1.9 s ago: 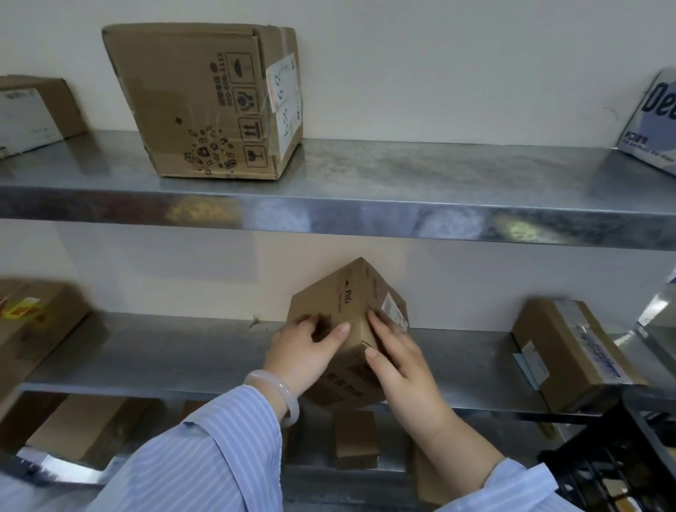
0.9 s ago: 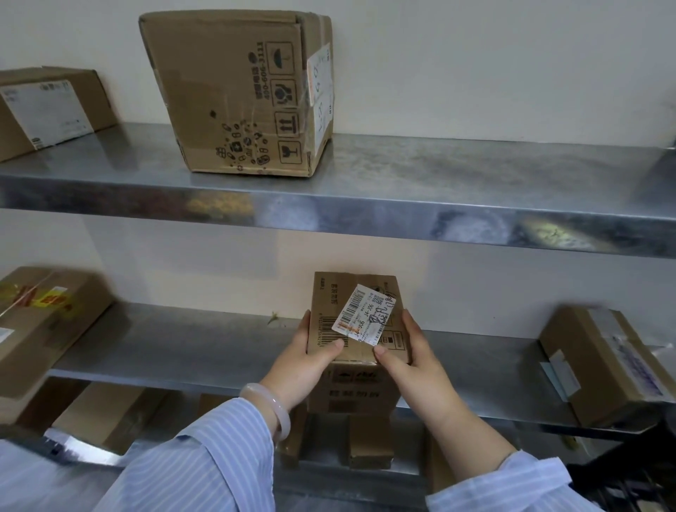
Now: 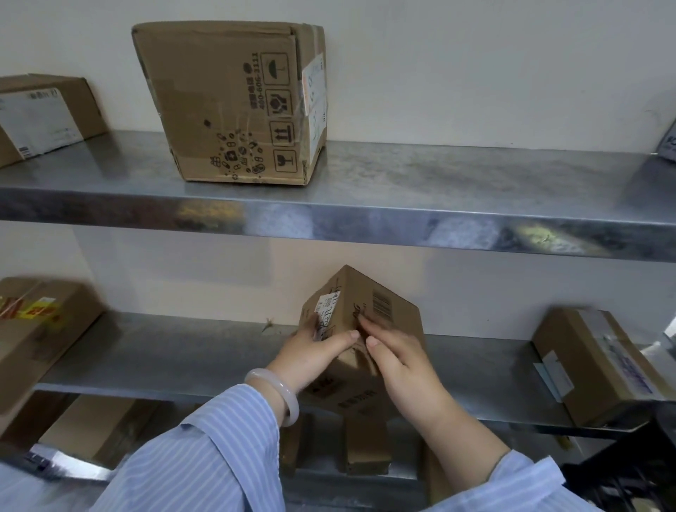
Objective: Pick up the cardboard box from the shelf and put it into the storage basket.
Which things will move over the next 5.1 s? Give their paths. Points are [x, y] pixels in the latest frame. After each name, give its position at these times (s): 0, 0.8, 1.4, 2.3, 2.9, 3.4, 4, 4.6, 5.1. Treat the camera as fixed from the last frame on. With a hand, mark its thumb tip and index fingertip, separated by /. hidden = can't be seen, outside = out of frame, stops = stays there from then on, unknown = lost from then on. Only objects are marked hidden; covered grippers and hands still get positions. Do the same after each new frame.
brown P&G cardboard box: [360, 340] [380, 344] [381, 337] stops
small taped cardboard box with blue note: [595, 366] [595, 366] [595, 366] [571, 341] [558, 350] [564, 338] [583, 361] [561, 339] [550, 331]
left hand: [358, 326]/[321, 310] [359, 341]/[339, 316] [535, 350]/[524, 297] [546, 372]/[522, 336] [562, 350]/[548, 338] [578, 351]/[532, 325] [548, 357]/[540, 327] [622, 388]/[496, 292] [578, 352]/[501, 275]
right hand: [369, 336]/[355, 313] [406, 349]/[427, 314] [555, 362]/[585, 327] [582, 353]/[609, 325] [554, 389]/[588, 345] [583, 393]/[622, 337] [635, 379]/[625, 362] [637, 386]/[618, 332] [605, 362]/[629, 318]

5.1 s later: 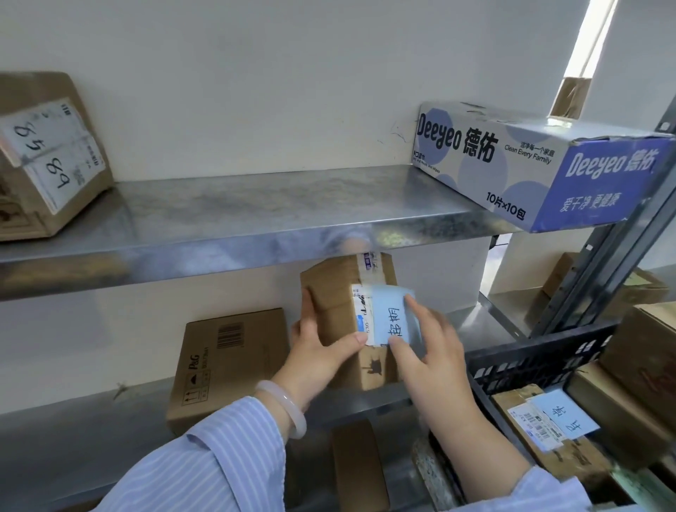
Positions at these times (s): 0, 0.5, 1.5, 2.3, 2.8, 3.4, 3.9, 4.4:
small taped cardboard box with blue note: [356, 320] [225, 363] hidden hidden hidden hidden hidden hidden
left hand: [369, 333]/[314, 281] [228, 375]/[183, 318] unknown
right hand: [392, 335]/[403, 295] [250, 374]/[269, 306] unknown

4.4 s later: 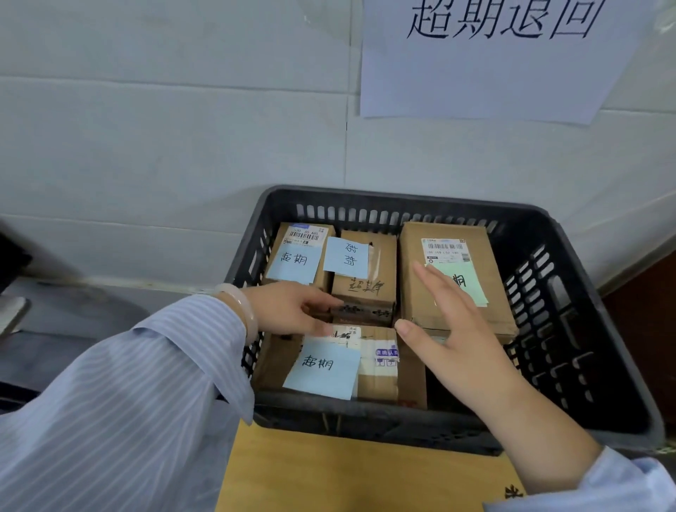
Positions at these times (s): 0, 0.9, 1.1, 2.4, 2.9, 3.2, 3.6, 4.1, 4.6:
small taped cardboard box with blue note: [330, 365] [324, 342] [285, 315] stops
left hand: [334, 330]/[345, 303] [343, 365]/[356, 305] [445, 375]/[457, 291] unknown
right hand: [397, 323]/[411, 260] [401, 370]/[426, 289] [456, 406]/[510, 314] unknown

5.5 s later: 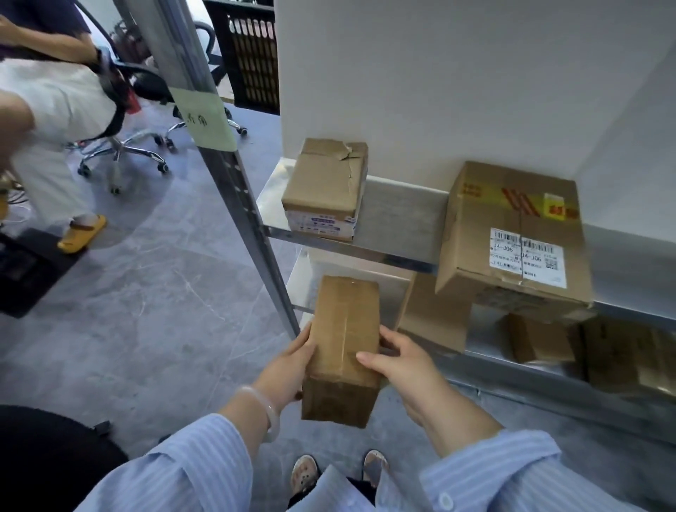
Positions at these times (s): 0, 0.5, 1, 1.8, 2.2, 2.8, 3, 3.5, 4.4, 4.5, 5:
cardboard box with green note: [343, 348] [342, 355] [343, 350] [262, 337] [90, 397] hidden hidden hidden hidden hidden hidden
left hand: [313, 338]/[314, 324] [351, 365]/[306, 343] [338, 361]/[289, 329] [232, 353]/[213, 328] [80, 441]/outside unknown
right hand: [357, 355]/[376, 323] [345, 351]/[345, 324] [396, 308]/[379, 300] [271, 350]/[287, 293] [137, 397]/[99, 322] unknown

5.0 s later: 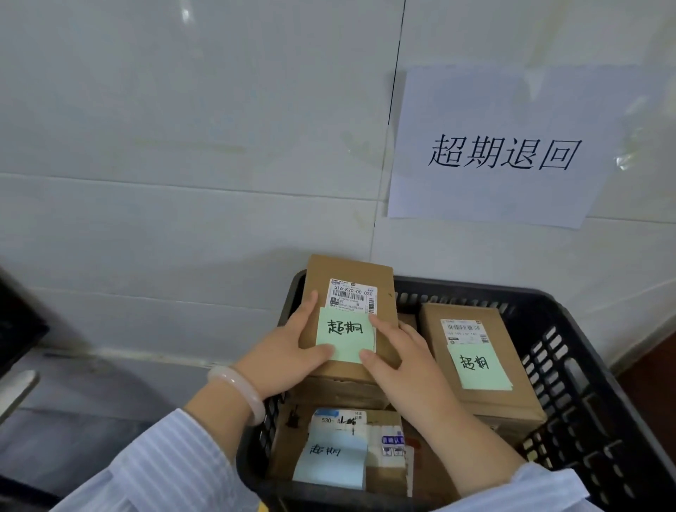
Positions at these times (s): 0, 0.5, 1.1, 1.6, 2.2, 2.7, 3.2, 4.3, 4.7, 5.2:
cardboard box with green note: [346, 327] [341, 331] [358, 360] hidden hidden hidden hidden hidden hidden hidden
left hand: [331, 344]/[316, 288] [330, 345]/[311, 296] outside unknown
right hand: [360, 350]/[367, 309] [352, 349]/[362, 308] outside unknown

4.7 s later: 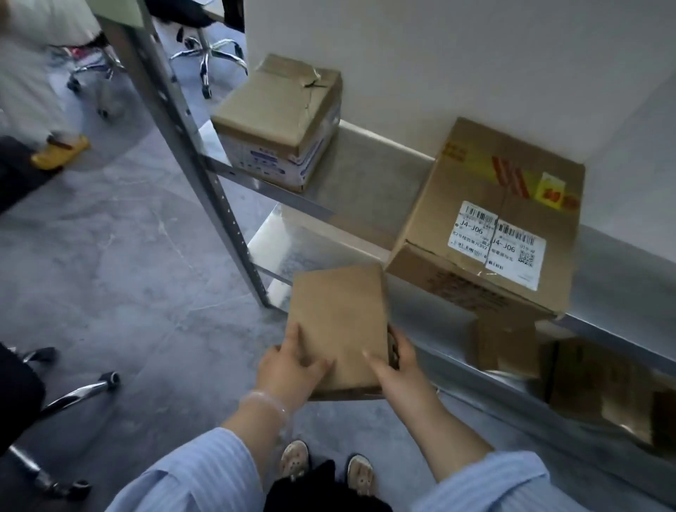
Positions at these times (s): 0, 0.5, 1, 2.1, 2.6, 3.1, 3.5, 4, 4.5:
plain cardboard box with white shipping label: [338, 331] [323, 342] [319, 360] [352, 352] [389, 329] [397, 298] stops
left hand: [329, 354]/[292, 318] [308, 364]/[280, 333] [320, 384]/[296, 351] [314, 377]/[292, 337] [363, 350]/[342, 308] [374, 312]/[373, 283] [395, 321]/[387, 285] [481, 374]/[471, 325] [539, 395]/[521, 354]
right hand: [358, 349]/[382, 321] [351, 342]/[361, 326] [341, 382]/[352, 326] [375, 392]/[400, 342] [390, 360]/[425, 332] [390, 326]/[415, 302] [405, 334]/[437, 312] [498, 395]/[525, 361] [548, 394]/[555, 362]

